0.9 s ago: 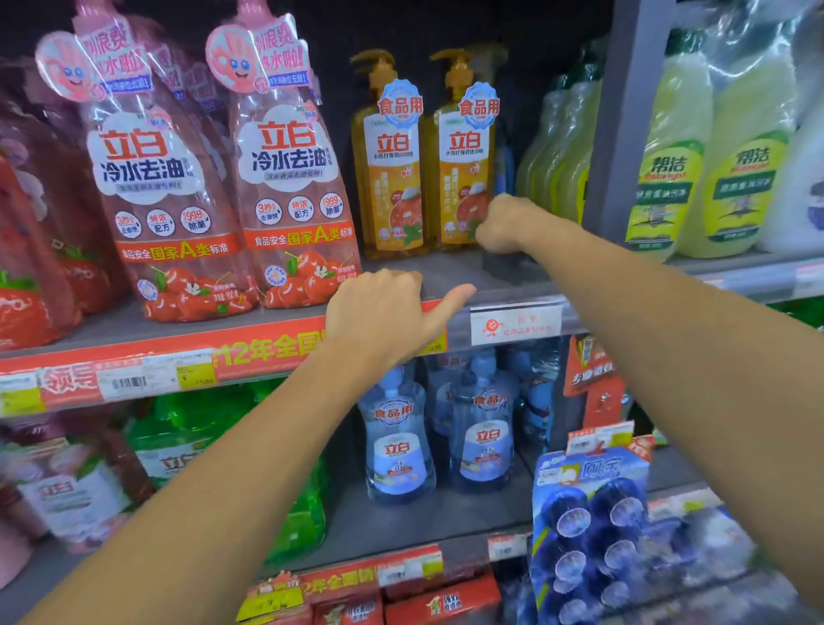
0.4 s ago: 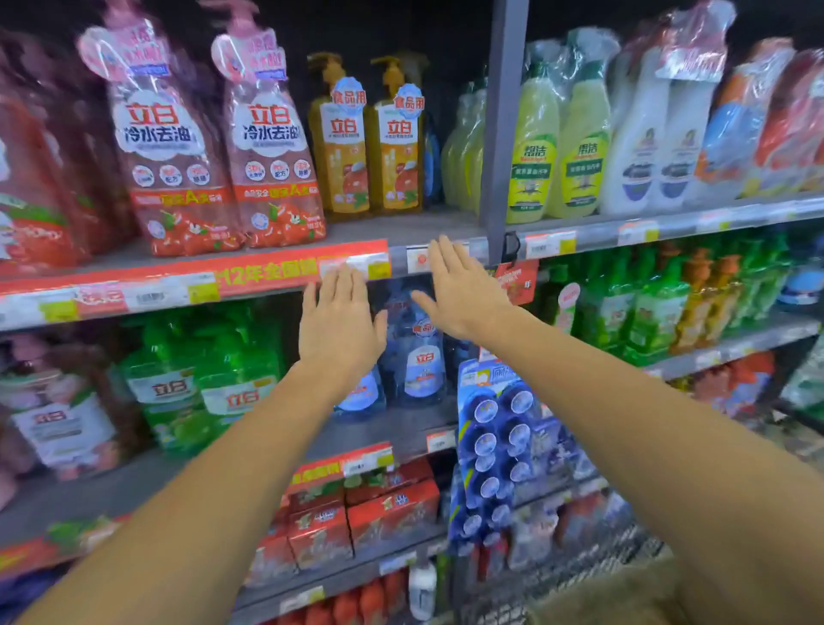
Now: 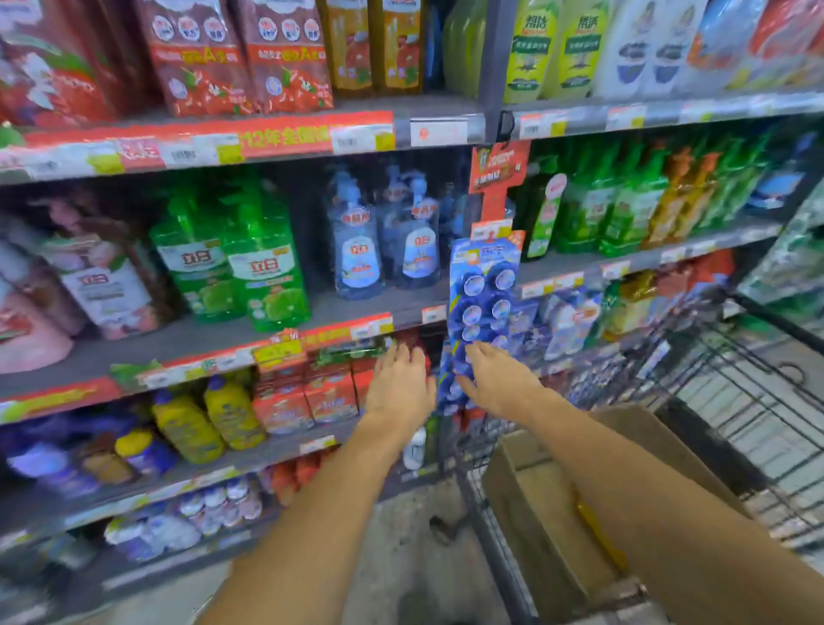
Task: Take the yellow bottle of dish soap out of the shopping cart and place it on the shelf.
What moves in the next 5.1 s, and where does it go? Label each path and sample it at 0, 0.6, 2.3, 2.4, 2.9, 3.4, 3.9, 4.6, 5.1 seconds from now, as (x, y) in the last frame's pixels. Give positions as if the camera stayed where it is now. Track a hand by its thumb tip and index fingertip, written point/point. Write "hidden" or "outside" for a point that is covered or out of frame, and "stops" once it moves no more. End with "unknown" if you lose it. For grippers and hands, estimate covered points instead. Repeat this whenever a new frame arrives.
yellow dish soap pump bottle: (600, 531) (600, 531) (624, 504) (626, 499) (613, 513) (599, 504) (593, 450) (505, 362) (350, 131)
yellow dish soap pump bottle: hidden (642, 513) hidden (643, 485) (639, 498) (630, 494) (632, 454) (571, 332) (493, 148)
left hand: (430, 376)/(415, 353) (525, 506)/(509, 475) (623, 528)/(594, 511) (630, 507)/(592, 492) (617, 526)/(602, 518) (607, 514)/(583, 509) (597, 472)/(570, 453) (510, 380)/(440, 330) (386, 166)/(324, 94)
right hand: (459, 375)/(472, 355) (550, 546)/(560, 520) unknown

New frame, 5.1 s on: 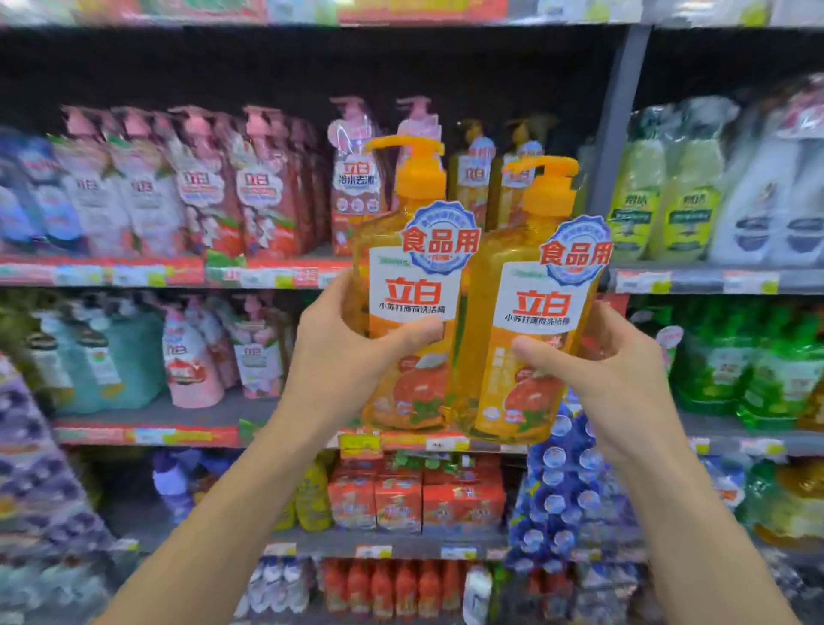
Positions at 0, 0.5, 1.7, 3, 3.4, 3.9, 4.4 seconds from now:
yellow dish soap pump bottle: (408, 309) (457, 204) (482, 196) (477, 191) stops
yellow dish soap pump bottle: (530, 322) (532, 190) (531, 182) (528, 184) (528, 185) (521, 186) (520, 188)
left hand: (435, 330)/(404, 278) (479, 201)/(435, 163) (495, 191)/(465, 171) (495, 212)/(462, 164) (494, 223)/(473, 178) (503, 250)/(478, 266) (503, 250)/(476, 266)
right hand: (517, 351)/(535, 305) (534, 219)/(551, 193) (536, 193)/(554, 180) (511, 214)/(569, 180) (510, 213)/(568, 181) (507, 215)/(560, 180) (506, 218)/(554, 184)

